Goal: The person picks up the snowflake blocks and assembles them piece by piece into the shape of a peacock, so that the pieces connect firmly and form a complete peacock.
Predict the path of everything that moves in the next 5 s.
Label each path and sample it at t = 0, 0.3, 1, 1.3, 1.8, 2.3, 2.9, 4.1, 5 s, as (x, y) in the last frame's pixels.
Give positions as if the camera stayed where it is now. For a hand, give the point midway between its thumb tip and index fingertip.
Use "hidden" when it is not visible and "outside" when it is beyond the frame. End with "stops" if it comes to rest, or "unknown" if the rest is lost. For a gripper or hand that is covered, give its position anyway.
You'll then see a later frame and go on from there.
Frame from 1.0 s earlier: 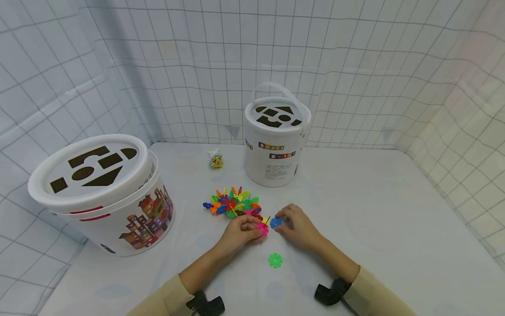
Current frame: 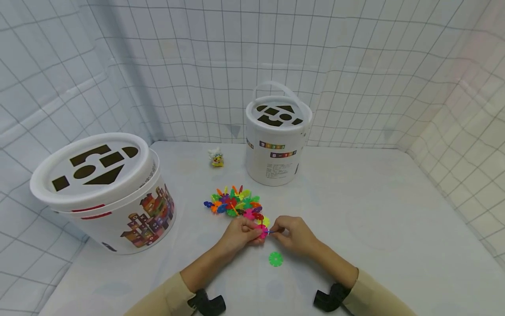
blue snowflake block: (268, 232) (274, 229) (261, 226) (257, 220) (255, 219) (257, 227) hidden hidden hidden
green snowflake block: (275, 259) (275, 259) (275, 259) (275, 258) (277, 220) (274, 229) (267, 227) (261, 225) (260, 227)
right hand: (264, 234) (266, 230) (270, 244) (268, 258) (268, 223) (265, 232) (265, 222) (267, 216) (262, 223)

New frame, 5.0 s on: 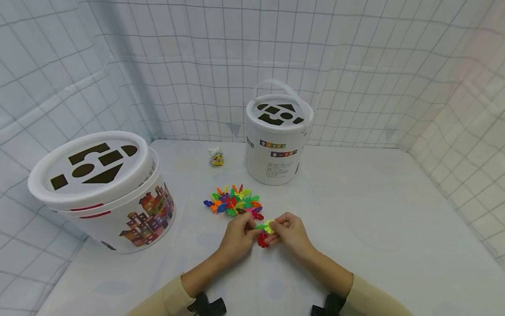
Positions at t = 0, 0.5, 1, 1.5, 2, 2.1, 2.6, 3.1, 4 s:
large multicolored snowflake block assembly: (234, 201) (234, 201) (234, 201) (234, 201) (243, 206) (243, 206) (247, 206) (251, 208) (254, 212)
pink snowflake block: hidden (267, 236) (261, 243) (281, 227) (280, 225) (280, 225) (282, 217) (281, 216) (275, 213)
red snowflake block: (263, 241) (267, 244) (253, 246) (270, 222) (272, 223) (272, 223) (275, 216) hidden hidden
blue snowflake block: hidden hidden hidden (282, 233) (282, 233) (282, 233) (283, 225) (282, 224) (275, 221)
green snowflake block: (260, 226) (264, 225) (271, 235) (283, 214) (284, 212) (283, 212) (286, 207) (286, 205) (278, 206)
yellow snowflake block: (269, 227) (274, 228) (268, 244) (277, 219) (276, 217) (276, 217) (278, 209) (277, 207) (269, 206)
left hand: (249, 230) (257, 226) (259, 228) (239, 183) (230, 195) (229, 196) (230, 201) (239, 198) (242, 200)
right hand: (263, 223) (265, 219) (262, 235) (274, 215) (274, 214) (274, 213) (277, 208) (276, 207) (269, 207)

